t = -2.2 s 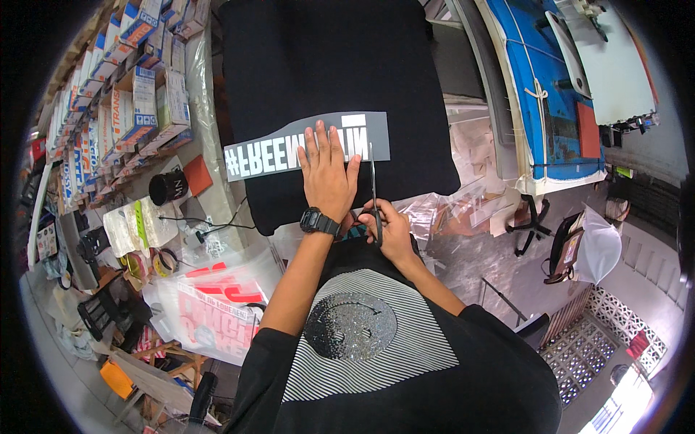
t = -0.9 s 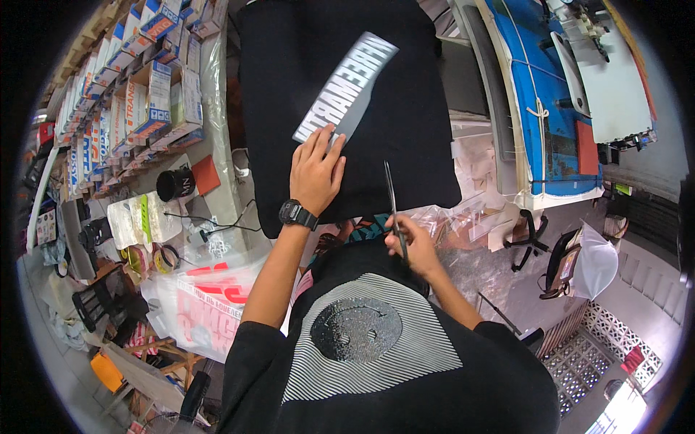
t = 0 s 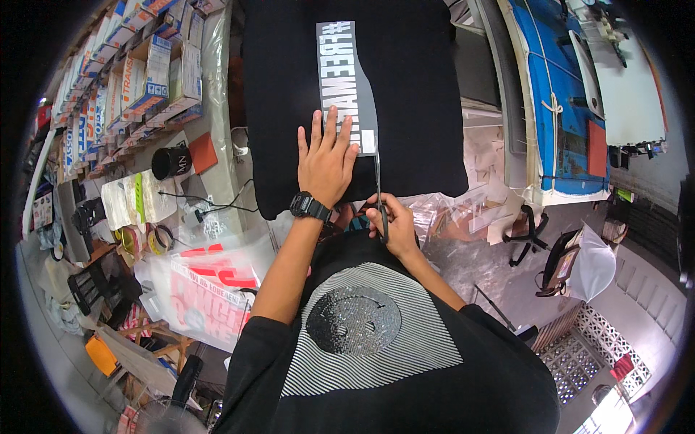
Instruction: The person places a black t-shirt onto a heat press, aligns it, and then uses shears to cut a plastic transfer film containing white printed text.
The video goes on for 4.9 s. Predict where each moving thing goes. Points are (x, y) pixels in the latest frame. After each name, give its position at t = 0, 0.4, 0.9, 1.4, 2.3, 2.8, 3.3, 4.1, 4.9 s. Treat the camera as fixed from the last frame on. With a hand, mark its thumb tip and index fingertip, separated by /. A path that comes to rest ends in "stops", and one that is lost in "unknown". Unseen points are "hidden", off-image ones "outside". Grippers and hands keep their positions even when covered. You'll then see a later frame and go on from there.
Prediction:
transfer film with #FREEMARTIN text: (345, 87) (345, 88) (344, 88) (345, 88) (371, 94) (379, 107) (330, 95) (348, 123) (343, 120)
black-handled shears: (379, 192) (378, 191) (379, 191) (380, 186) (394, 207) (375, 198) (376, 197) (397, 160) (401, 235)
right hand: (365, 210)/(369, 203) (363, 210)/(368, 203) (362, 212)/(369, 202) (362, 204)/(380, 170) (385, 230)/(382, 217) (369, 218)/(370, 206) (365, 217)/(367, 204) (373, 179)/(380, 169) (388, 255)/(392, 248)

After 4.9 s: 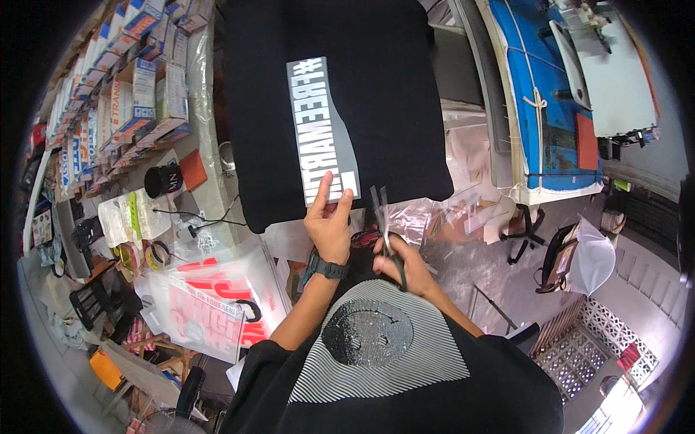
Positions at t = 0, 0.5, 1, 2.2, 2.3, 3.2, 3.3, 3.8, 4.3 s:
transfer film with #FREEMARTIN text: (321, 130) (326, 132) (332, 133) (331, 134) (331, 134) (335, 136) (336, 137) (361, 151) (359, 158)
black-handled shears: (387, 241) (381, 232) (385, 226) (386, 227) (386, 227) (387, 224) (387, 224) (379, 239) (368, 242)
left hand: (349, 191)/(329, 172) (364, 196)/(341, 175) (369, 194)/(343, 173) (372, 196)/(344, 175) (373, 196)/(344, 174) (376, 198)/(348, 174) (375, 199)/(348, 175) (341, 201)/(326, 174) (334, 210)/(325, 193)
right hand: (374, 261)/(378, 254) (372, 246)/(372, 239) (376, 241)/(377, 239) (376, 241)/(378, 240) (376, 241)/(378, 240) (377, 239)/(380, 236) (377, 239)/(380, 237) (378, 259)/(379, 256) (361, 257)/(364, 253)

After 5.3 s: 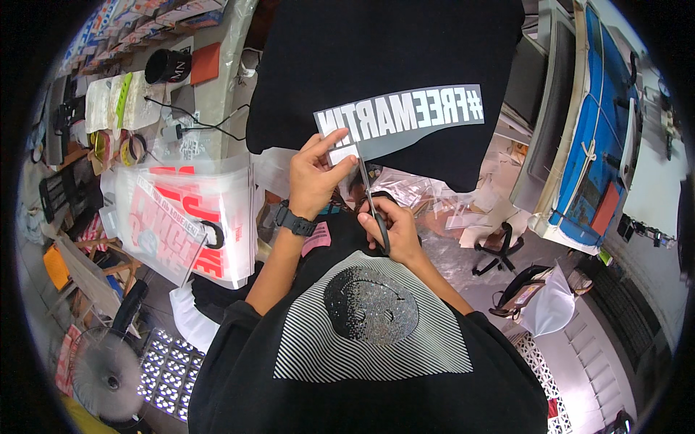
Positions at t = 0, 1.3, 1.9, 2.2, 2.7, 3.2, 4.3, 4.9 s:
transfer film with #FREEMARTIN text: (400, 118) (403, 122) (397, 113) (391, 126) (374, 122) (406, 88) (424, 63) (422, 64)
black-handled shears: (370, 202) (369, 198) (393, 205) (410, 204) (449, 189) (423, 189) (407, 193) (409, 183)
left hand: (354, 160)/(347, 131) (355, 161)/(348, 128) (340, 150)/(337, 121) (325, 142)/(326, 112) (393, 51)/(365, 23) (391, 131)/(388, 92) (402, 121)/(411, 83) (403, 121)/(412, 84)
right hand: (360, 216)/(362, 214) (358, 214)/(361, 211) (383, 228)/(383, 218) (398, 223)/(397, 212) (433, 206)/(429, 194) (408, 202)/(407, 191) (394, 213)/(391, 198) (396, 197)/(396, 186)

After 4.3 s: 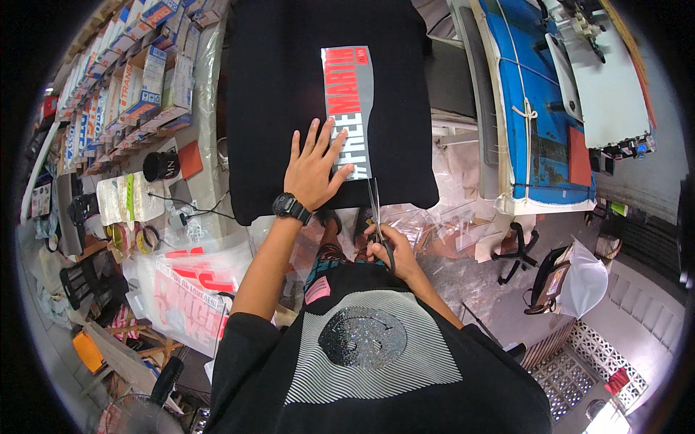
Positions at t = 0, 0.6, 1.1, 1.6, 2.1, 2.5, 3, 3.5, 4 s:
black-handled shears: (378, 226) (376, 217) (374, 215) (376, 213) (374, 214) (375, 205) (373, 193) (372, 176) (371, 166)
left hand: (349, 166)/(345, 132) (350, 166)/(346, 132) (351, 166)/(346, 132) (351, 167)/(346, 132) (361, 177)/(345, 131) stops
right hand: (370, 246)/(367, 235) (368, 232)/(368, 223) (362, 232)/(366, 225) (364, 229)/(366, 221) (363, 234)/(367, 218) (359, 225)/(376, 191) (358, 210)/(374, 178) (358, 190)/(370, 163) (357, 177)/(369, 152)

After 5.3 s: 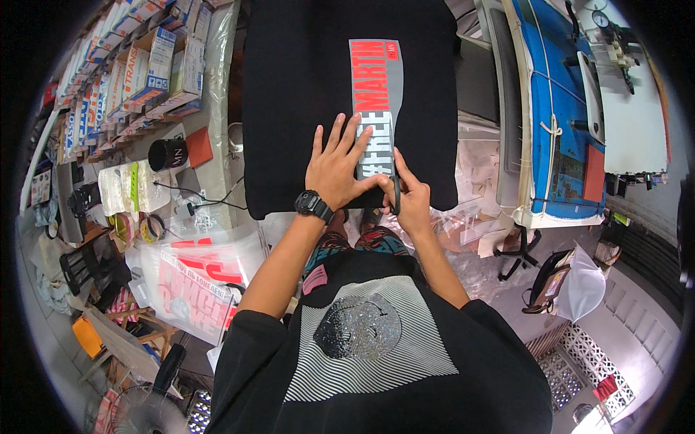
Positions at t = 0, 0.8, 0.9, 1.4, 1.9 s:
black-handled shears: (394, 165) (395, 147) (393, 145) (392, 146) (390, 134)
left hand: (382, 177)/(370, 129) (379, 177)/(369, 130) (380, 177)/(369, 131) (376, 113)/(367, 81) (377, 117)/(366, 82)
right hand: (379, 178)/(393, 151) (378, 156)/(392, 131) (377, 153)/(390, 128) (376, 152)/(390, 130) (375, 142)/(389, 118)

